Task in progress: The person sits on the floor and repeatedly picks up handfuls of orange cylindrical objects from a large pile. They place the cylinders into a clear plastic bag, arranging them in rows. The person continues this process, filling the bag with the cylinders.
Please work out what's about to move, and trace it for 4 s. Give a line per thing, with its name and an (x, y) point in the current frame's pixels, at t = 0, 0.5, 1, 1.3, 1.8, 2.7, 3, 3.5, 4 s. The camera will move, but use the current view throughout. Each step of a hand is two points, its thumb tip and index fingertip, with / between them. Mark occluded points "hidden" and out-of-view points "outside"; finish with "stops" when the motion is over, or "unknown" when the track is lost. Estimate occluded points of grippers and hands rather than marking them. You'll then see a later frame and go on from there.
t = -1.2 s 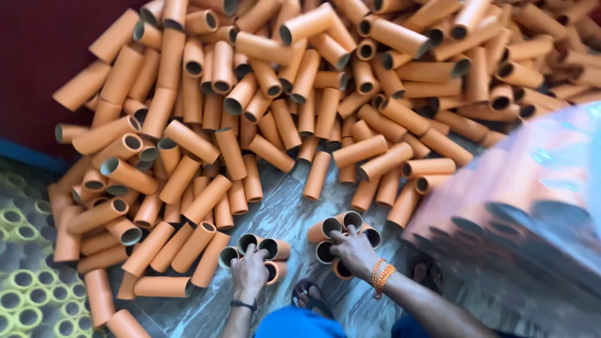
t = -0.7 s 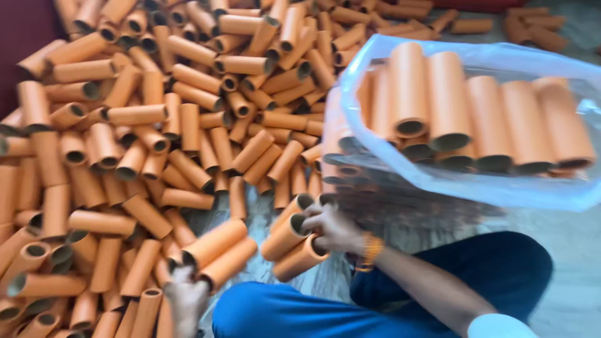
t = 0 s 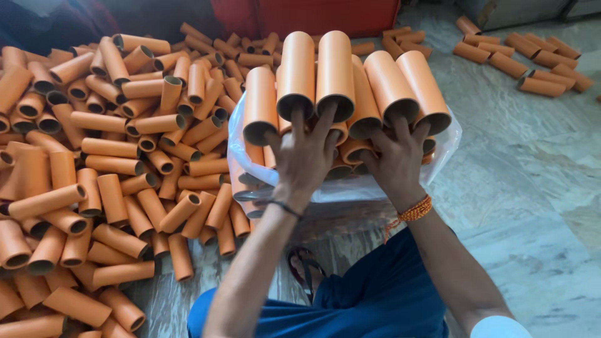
bunch of orange tubes: (300, 84) (320, 78) stops
orange tube: (423, 91) (438, 104) (382, 83) (385, 82) (385, 82) (385, 82) (383, 79) (427, 100) (424, 101)
clear plastic bag: (340, 174) (340, 174) (331, 175) (333, 173) (329, 165) (329, 148) (334, 160) (343, 144) (343, 148)
left hand: (331, 137)/(330, 112) (235, 137)/(213, 122) (230, 92)/(239, 113) (235, 95)/(241, 103) (216, 126)/(230, 134) (165, 100)/(152, 85) (371, 130)/(368, 66) (443, 114)/(445, 107) (362, 118)/(368, 92)
right hand: (365, 154)/(366, 135) (441, 142)/(448, 106) (416, 107)/(405, 72) (423, 84)/(418, 98) (460, 74)/(453, 81) (497, 47)/(505, 43) (461, 63)/(456, 54) (500, 58)/(491, 41) (507, 47)/(503, 25)

